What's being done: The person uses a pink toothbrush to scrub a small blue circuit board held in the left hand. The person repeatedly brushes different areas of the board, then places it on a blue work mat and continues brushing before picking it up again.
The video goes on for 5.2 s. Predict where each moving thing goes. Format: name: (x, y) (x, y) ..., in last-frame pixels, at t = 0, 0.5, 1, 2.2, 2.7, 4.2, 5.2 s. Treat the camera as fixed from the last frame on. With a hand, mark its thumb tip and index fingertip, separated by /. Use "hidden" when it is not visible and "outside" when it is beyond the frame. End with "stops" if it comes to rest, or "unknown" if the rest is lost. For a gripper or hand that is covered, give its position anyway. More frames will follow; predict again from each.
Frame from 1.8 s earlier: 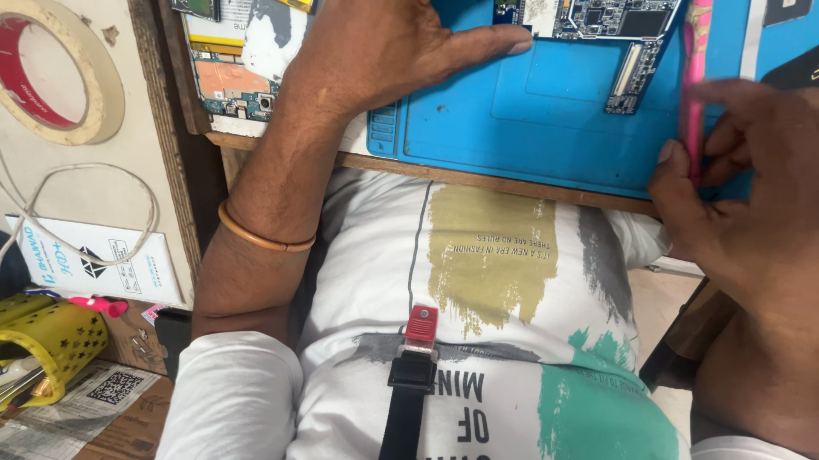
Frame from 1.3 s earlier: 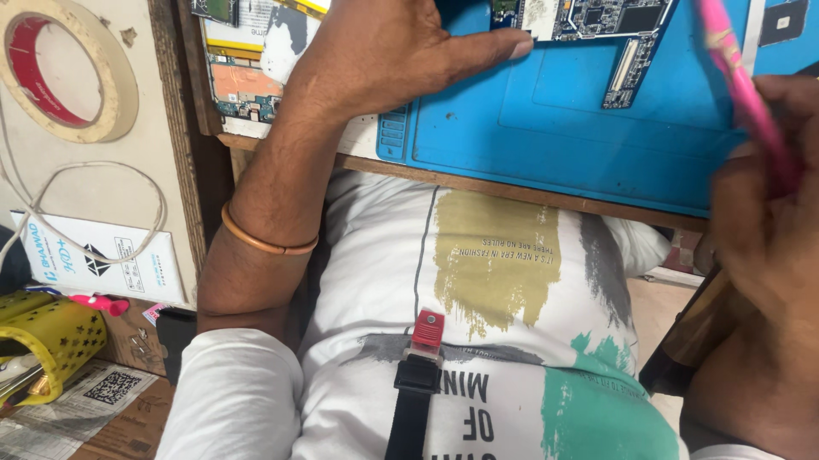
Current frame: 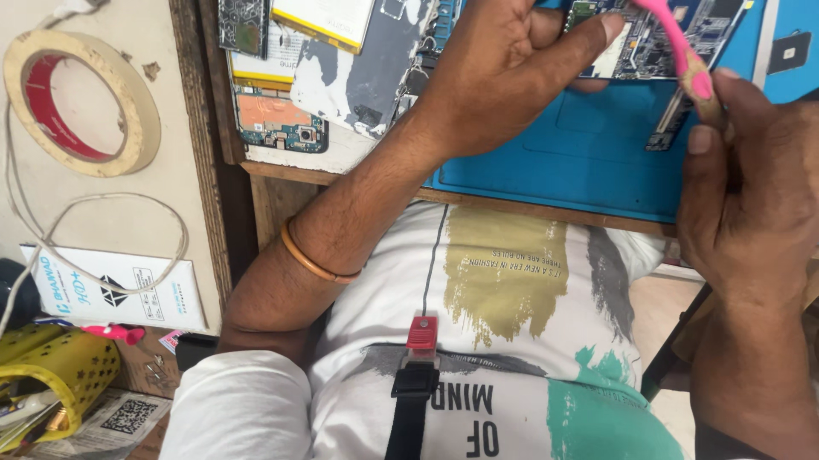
pink toothbrush: (691, 70) (687, 76) (691, 78) (665, 88) (704, 71) (656, 58) (706, 42)
small blue circuit board: (646, 36) (623, 29) (652, 36) (657, 26) (659, 36) (630, 6) (634, 11)
left hand: (609, 26)/(623, 2) (597, 57)/(582, 17) (619, 95)/outside (627, 89)/outside (620, 106)/outside (611, 64)/outside (603, 73)/outside
right hand: (714, 137)/(739, 92) (702, 130)/(726, 82) (695, 137)/(727, 87) (681, 150)/(701, 100) (695, 136)/(729, 80) (665, 105)/(687, 45) (691, 93)/(713, 33)

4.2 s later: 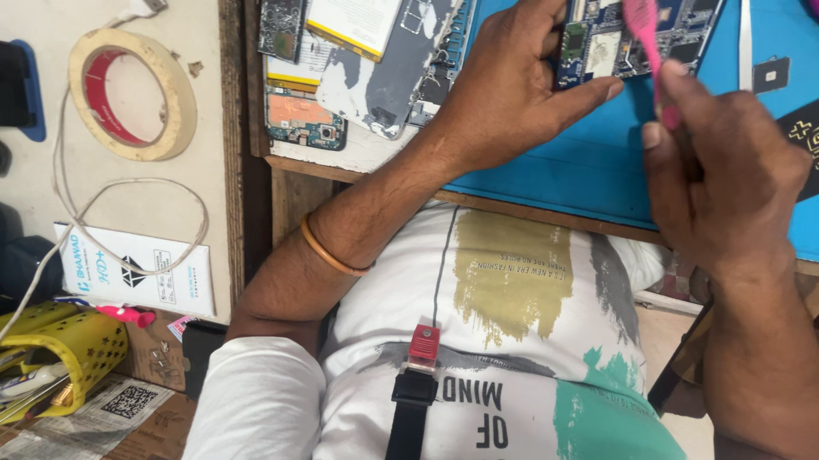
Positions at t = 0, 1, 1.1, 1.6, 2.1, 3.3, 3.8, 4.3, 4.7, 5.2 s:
pink toothbrush: (659, 79) (704, 66) (679, 69) (688, 70) (675, 75) (652, 75) (648, 76) (618, 95) (693, 55) (711, 50)
small blue circuit board: (636, 32) (640, 36) (640, 37) (649, 44) (628, 29) (634, 29) (644, 30) stops
left hand: (618, 83)/outside (610, 91)/outside (609, 94)/outside (606, 104)/outside (593, 78)/outside (613, 72)/outside (612, 78)/outside (610, 79)/outside (611, 71)/(588, 10) (612, 76)/outside
right hand: (667, 122)/(687, 68) (690, 112)/(710, 58) (675, 122)/(692, 68) (679, 118)/(710, 64) (668, 124)/(697, 79) (666, 127)/(685, 79) (662, 123)/(680, 83) (640, 137)/(645, 96) (689, 115)/(707, 60) (707, 118)/(731, 65)

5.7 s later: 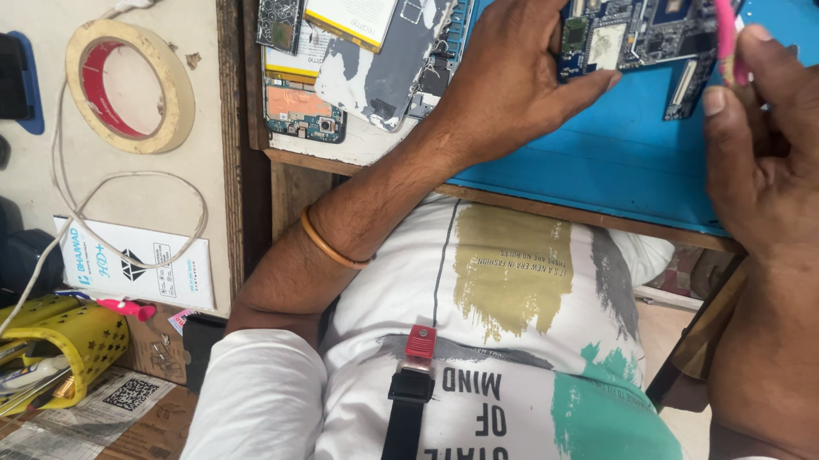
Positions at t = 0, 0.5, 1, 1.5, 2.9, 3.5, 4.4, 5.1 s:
pink toothbrush: (727, 51) (676, 66) (711, 54) (702, 60) (619, 155) (529, 451) (692, 74) (651, 78)
small blue circuit board: (642, 28) (628, 18) (646, 31) (652, 41) (626, 25) (631, 30) (635, 29) (645, 29)
left hand: (613, 75)/outside (608, 59)/(583, 1) (616, 77)/outside (621, 91)/outside (606, 70)/outside (605, 77)/outside (615, 74)/outside (617, 69)/(599, 0)
right hand: (718, 116)/(746, 62) (693, 121)/(711, 75) (712, 124)/(733, 75) (711, 123)/(730, 76) (633, 247)/(623, 221) (583, 454)/(573, 423) (674, 102)/(699, 60) (670, 115)/(686, 65)

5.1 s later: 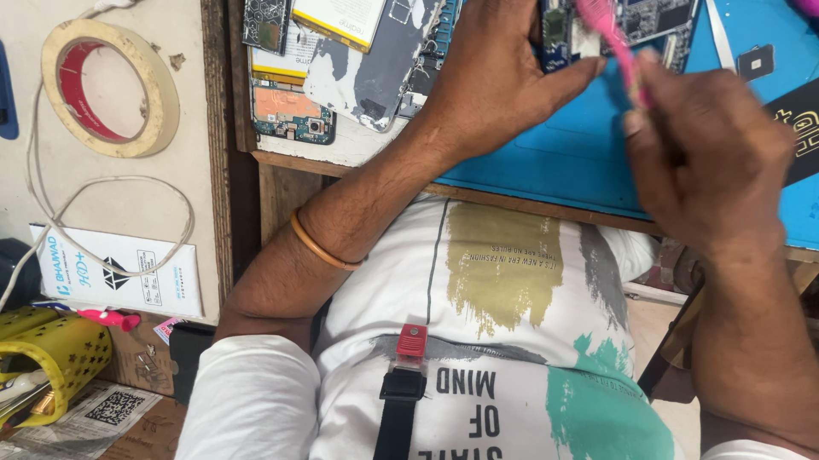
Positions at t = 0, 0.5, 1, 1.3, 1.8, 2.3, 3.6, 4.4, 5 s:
pink toothbrush: (628, 70) (695, 40) (643, 64) (641, 70) (642, 68) (690, 23) (673, 41) (688, 37) (669, 44)
small blue circuit board: (621, 23) (623, 25) (614, 26) (614, 32) (618, 33) (618, 0) outside stops
left hand: (595, 64)/outside (602, 71)/(577, 6) (598, 69)/outside (596, 76)/outside (597, 76)/outside (593, 74)/outside outside outside outside
right hand: (648, 106)/(661, 56) (692, 89)/(708, 37) (646, 96)/(664, 51) (640, 95)/(658, 49) (645, 92)/(663, 46) (675, 73)/(720, 9) (675, 109)/(707, 50) (683, 96)/(714, 48) (674, 120)/(698, 68)

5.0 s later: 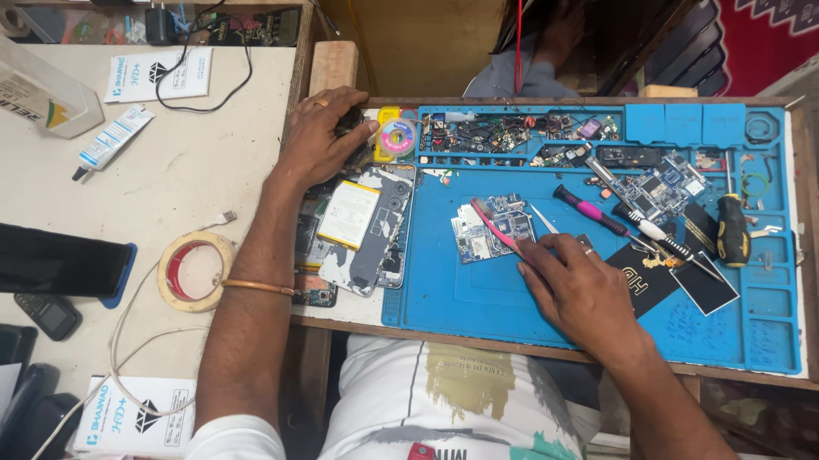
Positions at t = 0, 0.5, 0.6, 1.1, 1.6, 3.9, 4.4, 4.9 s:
pink toothbrush: (504, 238) (505, 230) (505, 232) (513, 264) (529, 264) hidden hidden hidden
small blue circuit board: (493, 229) (493, 229) (493, 229) (493, 229) (493, 229) (522, 227) (530, 347) (550, 351)
left hand: (373, 125)/(362, 95) (374, 132)/(364, 105) (373, 135)/(363, 110) (390, 165)/(365, 142) (426, 215)/(412, 160) (449, 215)/(448, 214) (498, 328)/(515, 316) (509, 348)/(527, 315)
right hand: (523, 268)/(521, 245) (521, 257)/(519, 233) (520, 257)/(519, 233) (531, 291)/(529, 268) (541, 295)/(544, 275) unknown

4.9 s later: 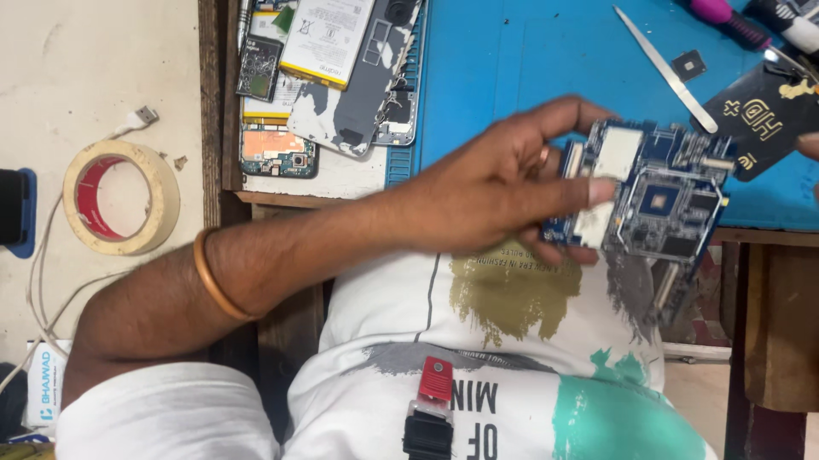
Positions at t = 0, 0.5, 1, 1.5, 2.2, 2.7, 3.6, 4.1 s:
pink toothbrush: hidden (791, 93) (787, 95) (729, 153) (656, 211) (679, 200) (701, 168) (694, 156)
small blue circuit board: (644, 198) (620, 167) (609, 118) (610, 135) (614, 144) (610, 136) (600, 126) (597, 122)
left hand: (596, 187)/(624, 132) (566, 201)/(611, 84) (562, 192)/(584, 46) (558, 209)/(592, 65) (557, 217)/(598, 74) (548, 206)/(587, 71) (554, 195)/(589, 52) (549, 193)/(582, 56)

